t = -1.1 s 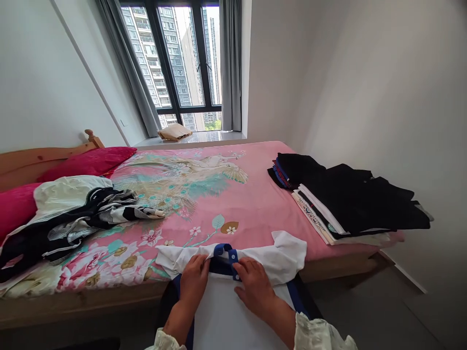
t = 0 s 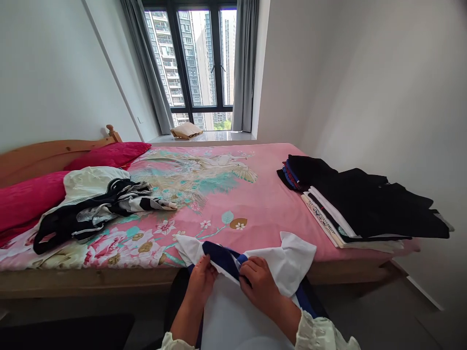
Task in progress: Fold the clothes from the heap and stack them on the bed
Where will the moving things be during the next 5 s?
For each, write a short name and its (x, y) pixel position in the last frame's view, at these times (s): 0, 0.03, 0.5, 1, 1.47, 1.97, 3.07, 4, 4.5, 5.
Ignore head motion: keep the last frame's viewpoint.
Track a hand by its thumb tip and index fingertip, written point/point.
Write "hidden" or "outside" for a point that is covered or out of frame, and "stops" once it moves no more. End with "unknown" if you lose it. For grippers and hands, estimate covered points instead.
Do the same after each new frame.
white polo shirt with blue collar: (233, 301) (233, 304) (232, 308) (241, 319) (243, 317) (246, 323) (254, 324) (266, 296) (243, 233) (229, 307)
left hand: (214, 254)/(215, 256) (212, 255)/(214, 256) (229, 284)/(211, 253) (219, 272)/(220, 272) (195, 267)/(212, 267) (203, 277)/(202, 271) (230, 289)/(223, 270) (250, 280)/(244, 268) (190, 184)/(195, 181) (196, 255)/(195, 258)
right hand: (244, 276)/(240, 279) (245, 278)/(241, 281) (240, 311)/(234, 317) (261, 302)/(255, 292) (278, 263)/(273, 268) (280, 285)/(272, 268) (246, 256)/(238, 257) (284, 189)/(278, 186) (368, 180)/(369, 178) (280, 311)/(279, 311)

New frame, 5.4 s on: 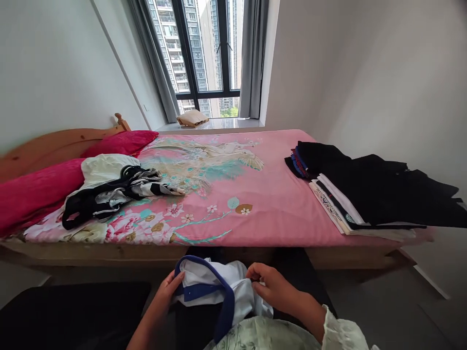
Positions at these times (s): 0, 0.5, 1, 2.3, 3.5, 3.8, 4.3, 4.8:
white polo shirt with blue collar: (219, 292) (221, 279) (300, 266) (265, 241) (250, 234) stops
left hand: (187, 269)/(192, 269) (181, 282)/(184, 279) (227, 253)/(230, 233) (185, 206)/(190, 198) unknown
right hand: (257, 285)/(247, 280) (254, 261)/(253, 263) (339, 223)/(335, 221) (352, 165)/(345, 161) (264, 219)/(262, 222) (256, 205)/(258, 212) (252, 207)/(252, 212) (253, 209)/(250, 211)

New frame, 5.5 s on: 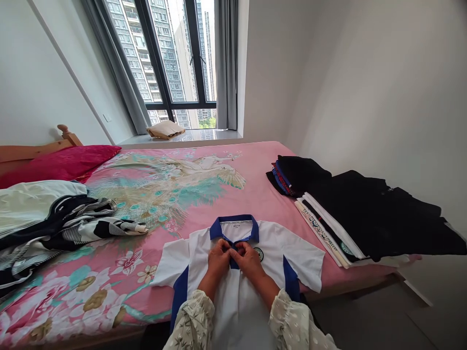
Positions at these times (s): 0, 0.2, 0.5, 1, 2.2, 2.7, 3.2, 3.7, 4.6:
white polo shirt with blue collar: (235, 290) (235, 290) (236, 289) (236, 290) (236, 296) (237, 298) stops
left hand: (230, 249)/(228, 250) (231, 249)/(229, 251) (232, 251)/(230, 255) (233, 249)/(226, 252) (235, 251)/(229, 251) (236, 254)/(230, 251) (232, 250)/(227, 250) (234, 249)/(227, 249) (231, 245)/(236, 239)
right hand: (231, 249)/(235, 247) (233, 244)/(235, 251) (235, 244)/(236, 254) (238, 248)/(240, 257) (239, 254)/(238, 258) (234, 252)/(236, 256) (236, 252)/(238, 255) (235, 253)/(238, 254) (241, 240)/(244, 247)

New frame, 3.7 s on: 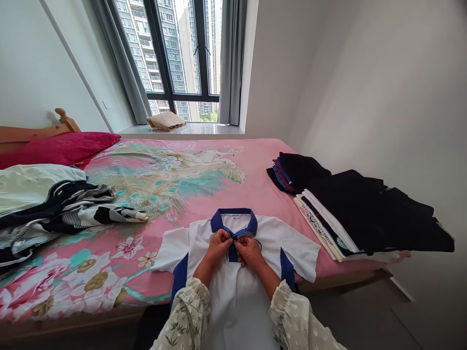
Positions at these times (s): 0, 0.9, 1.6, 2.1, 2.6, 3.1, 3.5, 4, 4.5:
white polo shirt with blue collar: (233, 286) (235, 287) (235, 268) (233, 266) (234, 269) (234, 272) stops
left hand: (233, 239)/(227, 239) (231, 236)/(235, 230) (235, 225)/(235, 227) (238, 223)/(233, 230) (238, 231)/(234, 232) (238, 232)/(234, 233) (234, 235)/(232, 236) (234, 234)/(234, 229) (232, 233)/(232, 228)
right hand: (235, 243)/(237, 245) (241, 231)/(244, 238) (248, 228)/(249, 231) (240, 231)/(240, 232) (240, 229)/(240, 233) (239, 229)/(241, 233) (238, 234)/(239, 236) stops

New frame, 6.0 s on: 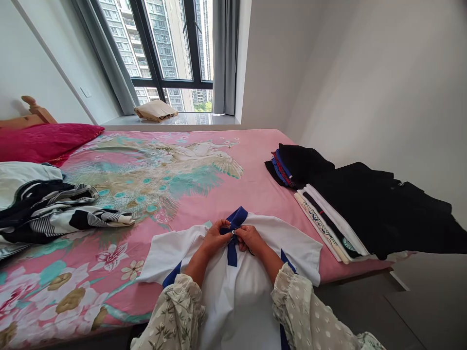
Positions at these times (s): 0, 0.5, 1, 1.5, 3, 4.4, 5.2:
white polo shirt with blue collar: (231, 284) (232, 283) (226, 281) (227, 284) (237, 314) (227, 286) (232, 281)
left hand: (232, 235)/(230, 226) (228, 229)/(227, 221) (173, 246)/(170, 243) (132, 255)/(136, 254) (118, 280)/(125, 270) (220, 266)/(223, 247) (205, 238)/(206, 241)
right hand: (235, 232)/(238, 236) (235, 229)/(238, 232) (253, 244)/(250, 242) (302, 252)/(299, 248) (348, 234)/(338, 235) (227, 262)/(224, 242) (249, 226)/(244, 227)

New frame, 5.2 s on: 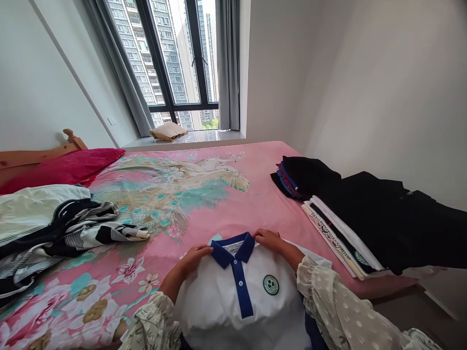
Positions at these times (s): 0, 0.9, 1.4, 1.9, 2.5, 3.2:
white polo shirt with blue collar: (242, 297) (239, 307) (157, 238) (226, 226) (235, 243) (233, 245)
left hand: (215, 251)/(215, 254) (186, 266)/(185, 267) unknown
right hand: (257, 239)/(252, 240) (277, 235)/(274, 236) (225, 120)/(227, 123) (277, 147)/(276, 146) (304, 316)/(301, 300) (332, 316)/(313, 295)

